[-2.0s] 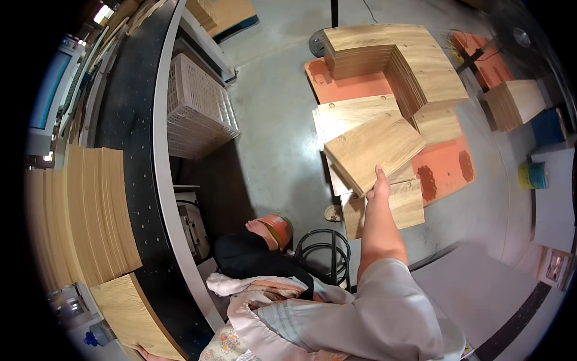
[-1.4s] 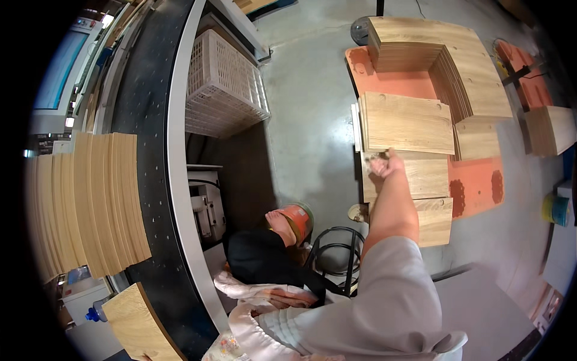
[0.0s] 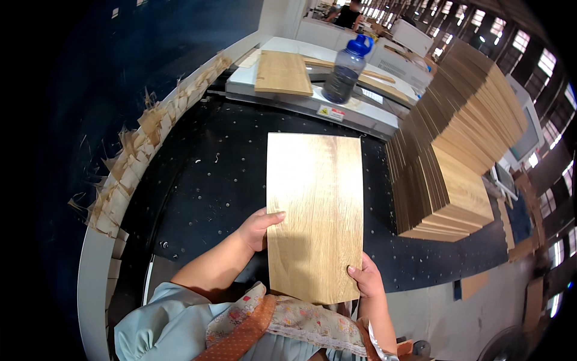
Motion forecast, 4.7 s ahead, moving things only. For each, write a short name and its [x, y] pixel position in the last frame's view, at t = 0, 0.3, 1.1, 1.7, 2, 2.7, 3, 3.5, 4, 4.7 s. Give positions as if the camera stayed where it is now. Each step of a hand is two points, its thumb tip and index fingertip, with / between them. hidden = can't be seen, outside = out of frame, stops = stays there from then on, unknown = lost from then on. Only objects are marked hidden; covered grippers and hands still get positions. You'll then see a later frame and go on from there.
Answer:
light oak board: [315, 215] [299, 195] [284, 179] [290, 181] [289, 182] [288, 183] [285, 181] [282, 180] [285, 182] [268, 162]
light oak board: hidden hidden hidden hidden hidden hidden hidden hidden [310, 126] [323, 139]
left hand: [281, 214]/[296, 205] [270, 198]/[285, 195] [260, 203]/[273, 192] [265, 207]/[278, 197] [265, 206]/[278, 197] [262, 204]/[276, 195] [263, 206]/[275, 194] [261, 202]/[280, 191] [260, 206]/[279, 196] [243, 192]/[253, 179]
right hand: [349, 267]/[344, 247] [388, 230]/[373, 222] [344, 244]/[345, 241] [352, 238]/[344, 238] [348, 238]/[344, 239] [347, 240]/[346, 239] [353, 238]/[348, 238] [353, 240]/[350, 234] [359, 230]/[357, 230] [345, 181]/[353, 174]

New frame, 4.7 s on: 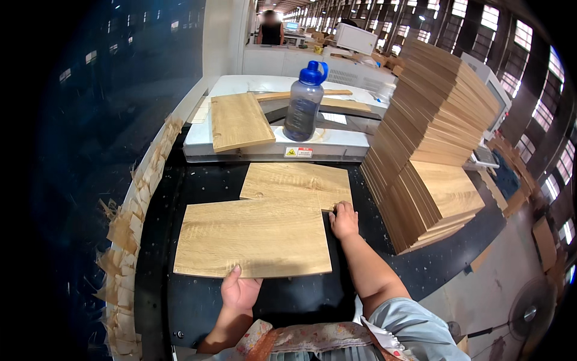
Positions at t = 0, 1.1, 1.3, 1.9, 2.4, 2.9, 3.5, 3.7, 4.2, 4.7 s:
light oak board: [252, 237] [280, 249] [277, 205] [260, 181] [226, 179] [217, 175] [233, 174] [250, 195] [250, 195] hidden
light oak board: [298, 184] [335, 285] [335, 280] [329, 277] stops
light oak board: [446, 189] [446, 189] [446, 189] [446, 189] [446, 189] [446, 189] [446, 189] [446, 189] [446, 189] [454, 199]
left hand: [236, 267]/[241, 248] [260, 218]/[265, 217] [263, 222]/[254, 202] [271, 227]/[260, 204] [251, 207]/[242, 189] [228, 199]/[217, 183] [225, 201]/[215, 183] [261, 220]/[256, 199] [300, 261]/[295, 240] [299, 261]/[295, 242]
right hand: [330, 216]/[335, 206] [377, 312]/[383, 305] [376, 305]/[380, 295] [379, 304]/[381, 295] [380, 303]/[382, 293] [381, 304]/[382, 294] [376, 303]/[377, 292] [367, 299]/[366, 288] [432, 214]/[454, 203] [468, 230]/[470, 228]

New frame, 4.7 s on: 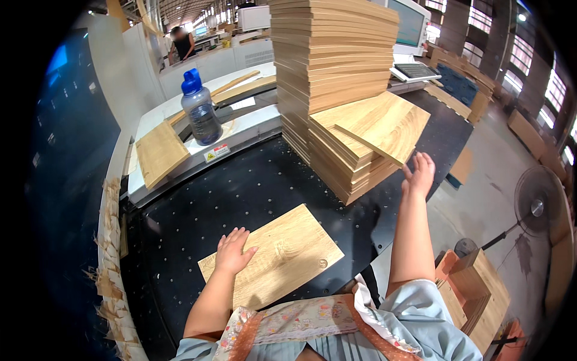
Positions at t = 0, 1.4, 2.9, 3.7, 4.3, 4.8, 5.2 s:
light oak board: [385, 126] [318, 151] [207, 220] [217, 221] [217, 220] [215, 215] [208, 219]
left hand: [255, 249]/[246, 233] [249, 244]/[245, 236] [235, 268]/[230, 237] [219, 271]/[217, 238] [216, 266]/[218, 236] [212, 258]/[215, 231] [223, 256]/[222, 227]
right hand: [415, 153]/[418, 149] [350, 230]/[347, 205] [313, 246]/[314, 219] [314, 236]/[296, 235] [301, 265]/[304, 270] [346, 219]/[341, 214] [349, 218]/[347, 213]

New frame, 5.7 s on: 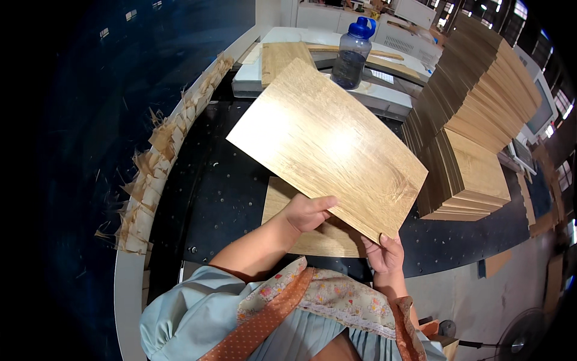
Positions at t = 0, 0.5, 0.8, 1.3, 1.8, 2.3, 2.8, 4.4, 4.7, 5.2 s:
light oak board: [326, 149] [328, 173] [309, 164] [300, 162] stops
left hand: [330, 198]/[342, 175] [300, 189]/[318, 180] [277, 184]/[295, 171] [265, 186]/[281, 173] [266, 186]/[281, 170] stops
right hand: [384, 235]/[382, 211] [409, 229]/[390, 212] [378, 224]/[372, 216] [330, 256]/[338, 224] [330, 264]/[334, 229] [330, 258]/[333, 225] [330, 253]/[333, 224] [332, 243]/[334, 225] stops

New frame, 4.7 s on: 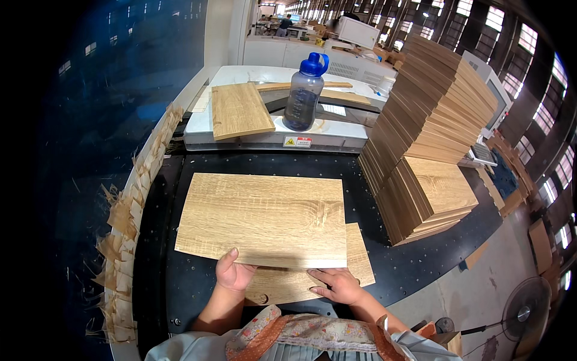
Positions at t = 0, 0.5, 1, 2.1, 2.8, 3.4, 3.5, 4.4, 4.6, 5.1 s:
light oak board: hidden hidden hidden [275, 168] [290, 170] [342, 219] [340, 238] [323, 263] stops
light oak board: [264, 219] [264, 220] [264, 223] [260, 229] [250, 219] [247, 219] [244, 220] [242, 184] [243, 185] [238, 182]
left hand: [234, 251]/[245, 230] [233, 251]/[243, 229] [234, 256]/[246, 236] [229, 260]/[243, 241] [216, 259]/[226, 239] [220, 258]/[228, 237] [220, 256]/[227, 235] [221, 198]/[235, 208] [238, 193]/[243, 195] [263, 210]/[257, 187]
right hand: [313, 290]/[311, 273] [313, 290]/[310, 274] [314, 290]/[312, 274] [315, 287]/[315, 272] [327, 192]/[329, 186] [363, 251]/[365, 245] [372, 272]/[372, 269] [399, 283]/[404, 277] stops

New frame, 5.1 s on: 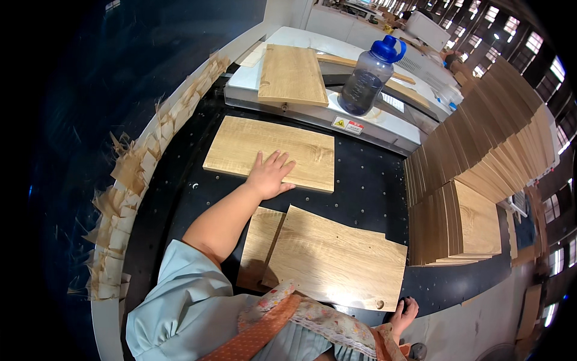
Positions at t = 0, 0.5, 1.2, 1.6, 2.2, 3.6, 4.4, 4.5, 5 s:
light oak board: [335, 261] [335, 261] [335, 261] [335, 261] [316, 255] [333, 264] stops
light oak board: [259, 247] [259, 247] [259, 247] [259, 247] [329, 221] hidden hidden hidden hidden
light oak board: [272, 152] [247, 130] [244, 130] [243, 129] [208, 124] hidden hidden hidden hidden
left hand: [291, 187]/[291, 161] [276, 166]/[270, 140] unknown
right hand: [402, 303]/[406, 301] [403, 305]/[406, 303] [401, 305]/[404, 304] [399, 298]/[403, 294] [366, 295]/[381, 279] [368, 318]/[384, 310] stops

